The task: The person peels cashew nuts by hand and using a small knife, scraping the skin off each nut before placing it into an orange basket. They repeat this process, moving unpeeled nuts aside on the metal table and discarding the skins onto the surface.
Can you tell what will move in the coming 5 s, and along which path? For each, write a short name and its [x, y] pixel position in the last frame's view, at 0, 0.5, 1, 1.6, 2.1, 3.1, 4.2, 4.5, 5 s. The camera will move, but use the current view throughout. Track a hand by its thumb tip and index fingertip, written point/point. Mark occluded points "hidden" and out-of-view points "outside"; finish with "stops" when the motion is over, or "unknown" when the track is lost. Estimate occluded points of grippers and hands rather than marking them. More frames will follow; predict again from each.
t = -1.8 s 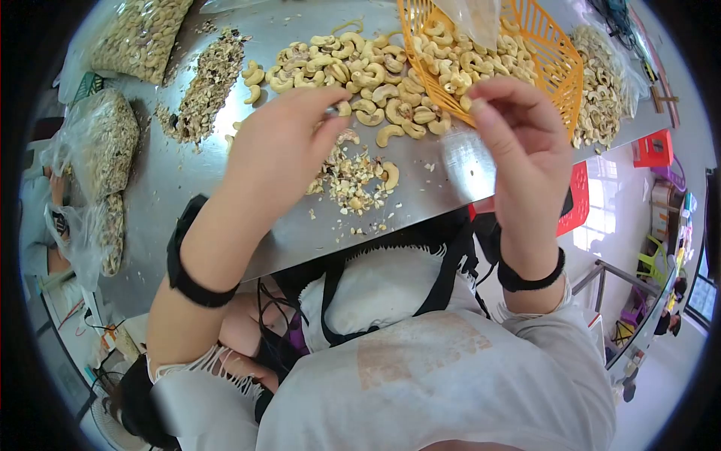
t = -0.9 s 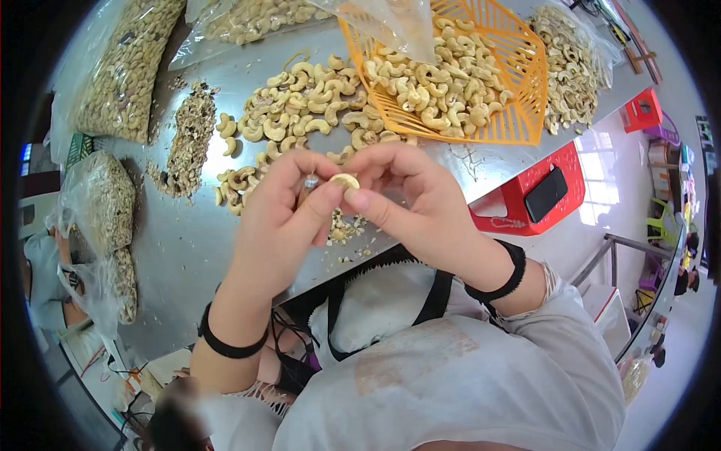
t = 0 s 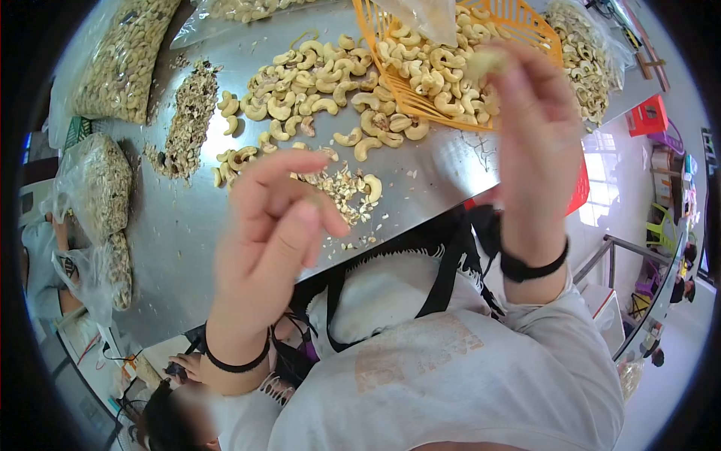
small wooden-handled knife: hidden hidden [282, 123] [315, 197] [346, 218] [352, 232] [325, 217] [313, 215] [303, 209]
cashew nut with skin flecks: hidden hidden hidden [366, 183] [365, 186] [368, 196] [348, 201] [343, 196] [340, 191]
left hand: [311, 209]/[317, 162] [303, 120]/[292, 97] [306, 121]/[305, 111] [335, 187]/[350, 193] [339, 230]/[331, 171] [353, 240]/[346, 204] [339, 223]/[326, 190] [345, 212]/[325, 182] [336, 213]/[319, 185]
right hand: [501, 68]/[502, 47] [430, 139]/[434, 109] [398, 165]/[396, 140] [371, 199]/[358, 178] [378, 188]/[366, 185] [376, 190]/[369, 174] [361, 190]/[352, 179] [360, 192]/[349, 171] [357, 199]/[341, 174]

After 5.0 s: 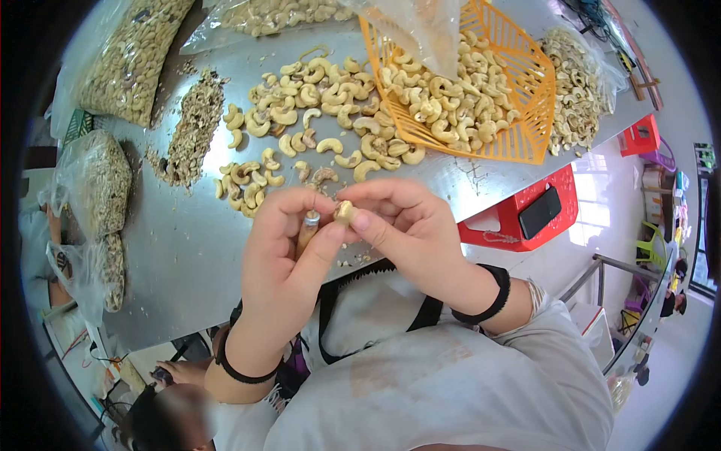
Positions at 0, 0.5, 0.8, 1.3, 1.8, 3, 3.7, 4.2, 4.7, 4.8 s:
small wooden-handled knife: [309, 227] [321, 235] [343, 231] [358, 238] hidden [348, 239] [338, 231] [342, 236] [340, 231] [339, 229]
cashew nut with skin flecks: [344, 212] [359, 211] [365, 215] [375, 213] [369, 228] [368, 217] [362, 220] [366, 225] [367, 218] [366, 218]
left hand: [339, 232]/[324, 206] [342, 242]/[333, 213] [333, 246]/[340, 200] [351, 257]/[359, 198] [343, 247]/[359, 200] [341, 252]/[353, 202] [332, 251]/[340, 201] [336, 255]/[344, 205] [337, 247]/[342, 197] [335, 242]/[342, 194]
right hand: [359, 220]/[344, 196] [355, 224]/[347, 192] [366, 231]/[360, 193] [378, 239]/[371, 191] [367, 251]/[368, 204] [369, 243]/[370, 198] [364, 244]/[366, 195] [373, 246]/[369, 201] [375, 238]/[370, 196] [374, 239]/[369, 197]

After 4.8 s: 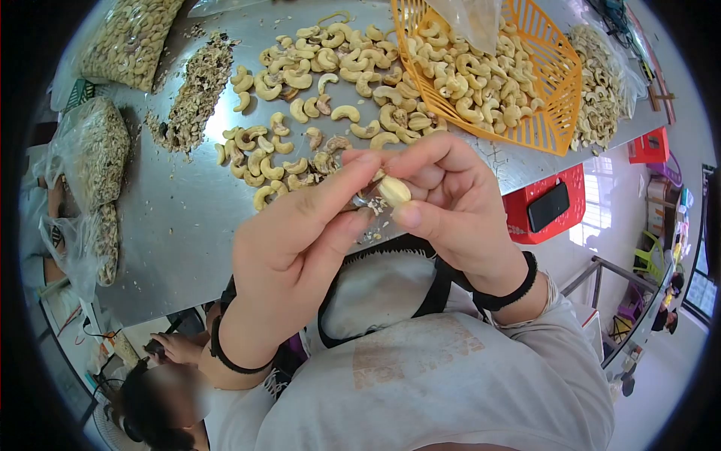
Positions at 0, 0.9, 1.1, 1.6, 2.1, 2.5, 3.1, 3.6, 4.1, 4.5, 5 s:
small wooden-handled knife: [359, 202] [348, 205] [351, 206] [334, 222] [315, 240] [332, 240] [336, 250] [339, 240] [340, 243] [343, 238] [338, 231]
cashew nut with skin flecks: [393, 191] [387, 195] [386, 194] [374, 206] [367, 205] [365, 220] [372, 227] [373, 232] [374, 223] [374, 232] [379, 213]
left hand: [352, 216]/[367, 161] [346, 224]/[356, 171] [347, 224]/[362, 168] [336, 240]/[354, 178] [318, 262]/[336, 191] [329, 264]/[343, 204] [336, 266]/[347, 203] [335, 258]/[353, 207] [332, 257]/[350, 200] [336, 258]/[349, 203] [336, 247]/[346, 194]
right hand: [400, 215]/[400, 167] [400, 196]/[378, 179] [402, 190]/[370, 183] [378, 193]/[353, 177] [374, 185]/[364, 183] [372, 229]/[361, 202] [386, 232]/[367, 207] [388, 237]/[367, 210] [384, 235]/[371, 209] [387, 247]/[373, 221] [382, 235]/[382, 200]

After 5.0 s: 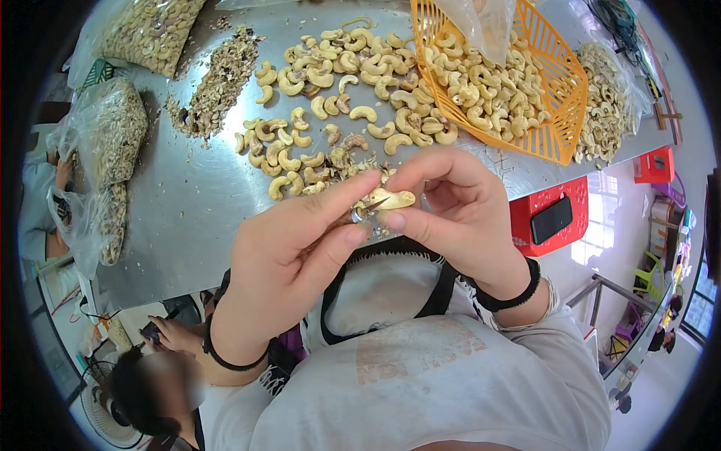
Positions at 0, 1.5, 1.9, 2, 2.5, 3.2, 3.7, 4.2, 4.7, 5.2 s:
small wooden-handled knife: [354, 215] [329, 161] [329, 166] [329, 166] [503, 184] [607, 193] [613, 173] [612, 172] stops
left hand: [351, 230]/[363, 182] [331, 172]/[344, 142] [331, 180]/[340, 148] [331, 180]/[340, 148] [525, 106]/[519, 93] [533, 109]/[557, 86] [540, 32]/[532, 42] [515, 76]/[530, 60] [512, 75]/[519, 60] [521, 72]/[516, 62]
right hand: [395, 220]/[397, 188] [623, 444]/[632, 432] [617, 449]/[614, 431] [621, 444]/[614, 426] [477, 231]/[479, 140] [593, 210]/[585, 189] [600, 189]/[590, 172] [600, 187]/[590, 170] [595, 187]/[586, 170] [593, 185]/[583, 170]

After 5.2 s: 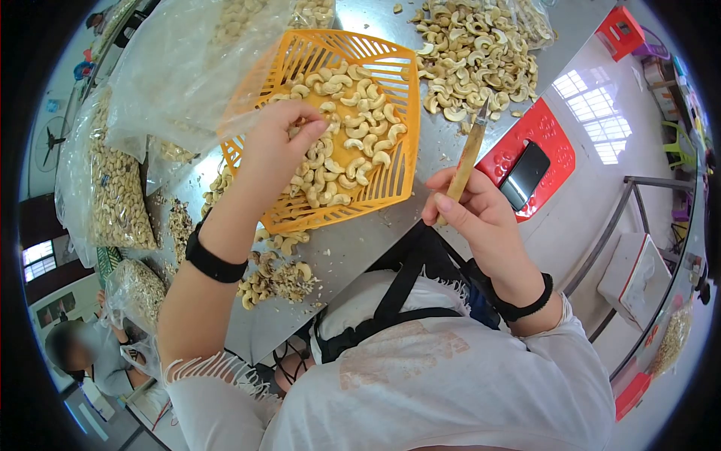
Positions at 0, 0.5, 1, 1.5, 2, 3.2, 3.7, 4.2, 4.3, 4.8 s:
small wooden-handled knife: [467, 161] [456, 161] [453, 166] [446, 159] [429, 165] [291, 285] [235, 315] [237, 302] [237, 300] [236, 318]
peeled cashew nut: [328, 122] [314, 167] hidden hidden hidden hidden hidden hidden hidden hidden
left hand: [324, 129]/[318, 119] [286, 142]/[309, 149] [332, 158]/[326, 116] [338, 168]/[335, 148] [353, 144]/[344, 86] [279, 295]/[285, 273] [243, 317]/[235, 302] [246, 304]/[232, 292] [244, 304]/[232, 292] [249, 321]/[240, 304]
right hand: [442, 201]/[432, 184] [432, 199]/[423, 182] [428, 205]/[420, 188] [420, 206]/[415, 189] [409, 200]/[402, 182] [307, 316]/[297, 295] [301, 337]/[296, 320] [298, 330]/[293, 314] [294, 327]/[290, 312] [255, 326]/[249, 306]

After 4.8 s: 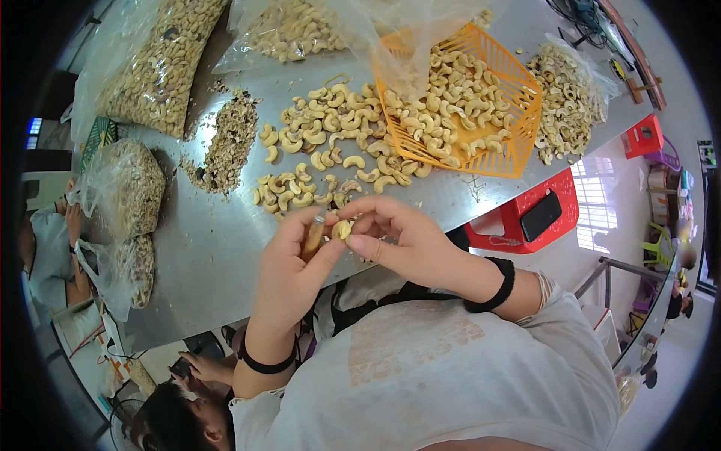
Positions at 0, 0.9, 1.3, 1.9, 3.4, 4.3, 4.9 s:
small wooden-handled knife: [314, 235] [390, 141] [418, 109] [355, 170] [397, 216] [382, 212] [394, 213]
cashew nut with brown patch: hidden hidden hidden [414, 184] [414, 202] [410, 204] [414, 199]
left hand: [337, 242]/[328, 219] [391, 106]/[393, 100] [411, 109]/[402, 100] [416, 177]/[407, 177] [387, 234]/[411, 182] [375, 232]/[393, 185] [378, 228]/[395, 184]
right hand: [355, 245]/[346, 222] [465, 199]/[459, 183] [471, 191]/[465, 175] [417, 206]/[422, 175] [415, 223]/[420, 194] [412, 226]/[412, 196] [421, 212]/[408, 189]

